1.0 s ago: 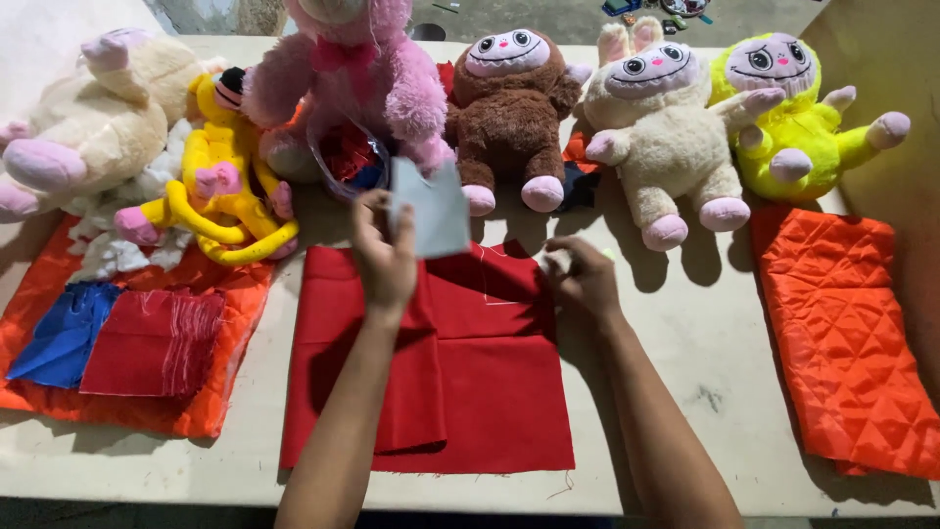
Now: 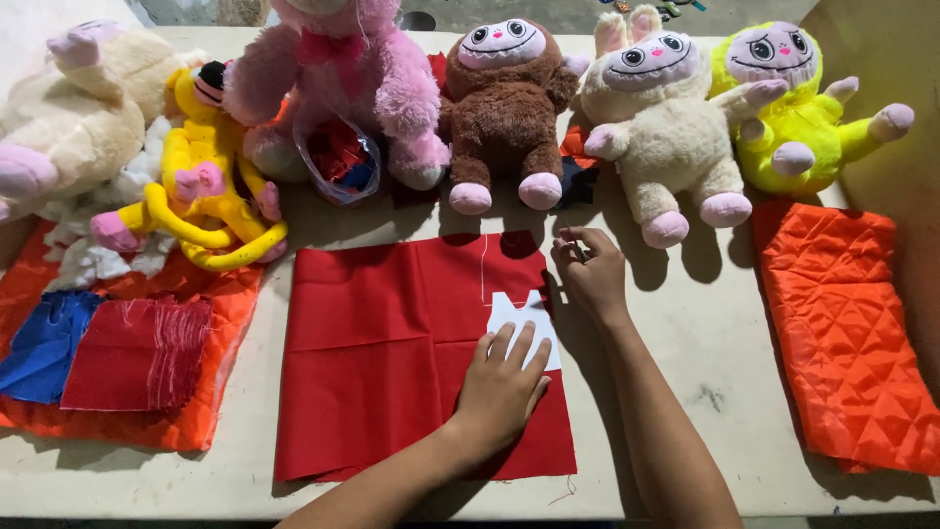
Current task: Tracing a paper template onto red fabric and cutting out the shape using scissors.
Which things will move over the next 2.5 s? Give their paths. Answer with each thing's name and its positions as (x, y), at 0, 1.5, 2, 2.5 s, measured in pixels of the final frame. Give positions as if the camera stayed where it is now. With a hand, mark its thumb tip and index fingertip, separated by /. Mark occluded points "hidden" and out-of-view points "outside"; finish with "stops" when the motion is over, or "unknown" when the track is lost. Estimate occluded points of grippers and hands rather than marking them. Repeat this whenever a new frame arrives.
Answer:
small dark scissors: (570, 247) (547, 254) (558, 252) (636, 250)
left hand: (546, 377)/(545, 341) (541, 392)/(538, 354) (516, 377)/(534, 358) (515, 377)/(526, 361)
right hand: (560, 244)/(558, 235) (547, 263)/(539, 241) (551, 258)/(545, 237) (608, 246)/(627, 241)

